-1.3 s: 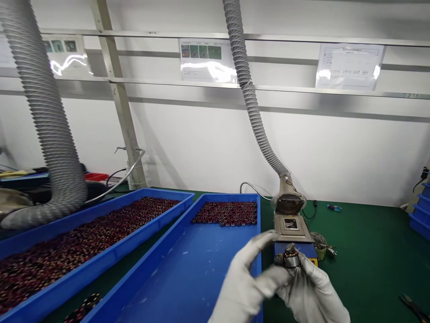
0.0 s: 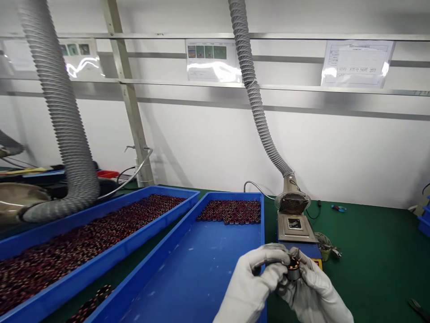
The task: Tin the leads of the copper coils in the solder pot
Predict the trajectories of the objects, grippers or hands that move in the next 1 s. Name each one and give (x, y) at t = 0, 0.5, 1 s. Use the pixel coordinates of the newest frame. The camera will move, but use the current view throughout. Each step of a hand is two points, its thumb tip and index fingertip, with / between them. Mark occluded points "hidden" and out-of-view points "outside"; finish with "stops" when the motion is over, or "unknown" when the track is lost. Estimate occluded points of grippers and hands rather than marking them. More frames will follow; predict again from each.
left hand: (281, 269)/(291, 265) (289, 252)/(292, 245) (275, 261)/(274, 248)
right hand: (300, 269)/(292, 255) (290, 279)/(288, 288) (294, 277)/(295, 286)

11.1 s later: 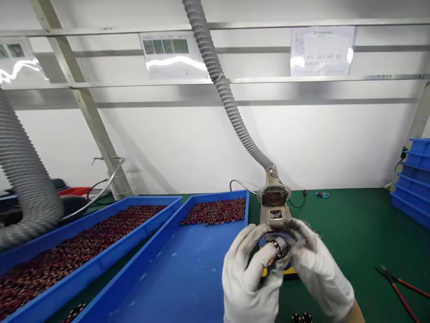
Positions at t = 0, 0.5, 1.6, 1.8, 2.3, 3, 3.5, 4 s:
copper-wound ring coil: (279, 248) (274, 245) (259, 251) (257, 253) (258, 251) (257, 249) (254, 261) (257, 263)
left hand: (271, 256)/(276, 249) (257, 257)/(268, 239) (242, 258)/(254, 252) (240, 248)/(238, 238) (250, 256)/(252, 247) (234, 252)/(236, 239) (223, 248)/(226, 248) (230, 256)/(229, 254)
right hand: (291, 244)/(284, 223) (261, 261)/(271, 241) (255, 261)/(259, 247) (261, 252)/(255, 244) (252, 258)/(257, 243) (263, 247)/(257, 241) (259, 255)/(257, 249) (260, 255)/(259, 253)

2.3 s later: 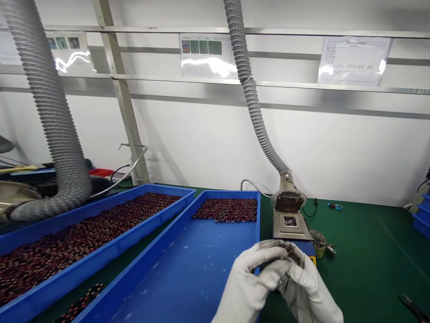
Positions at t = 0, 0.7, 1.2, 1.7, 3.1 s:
copper-wound ring coil: (288, 258) (289, 257) (283, 268) (286, 272) (282, 267)
left hand: (281, 263)/(285, 254) (266, 256)/(268, 242) (258, 251)/(261, 252) (263, 260)/(264, 258) (263, 253)/(261, 235)
right hand: (282, 265)/(282, 250) (296, 256)/(287, 248) (290, 264)/(284, 256) (290, 264)/(286, 260) (282, 274)/(285, 293)

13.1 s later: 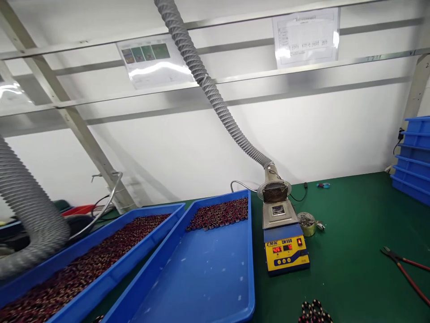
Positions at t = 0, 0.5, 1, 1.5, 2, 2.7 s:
copper-wound ring coil: hidden (272, 252) (267, 247) (265, 247) stops

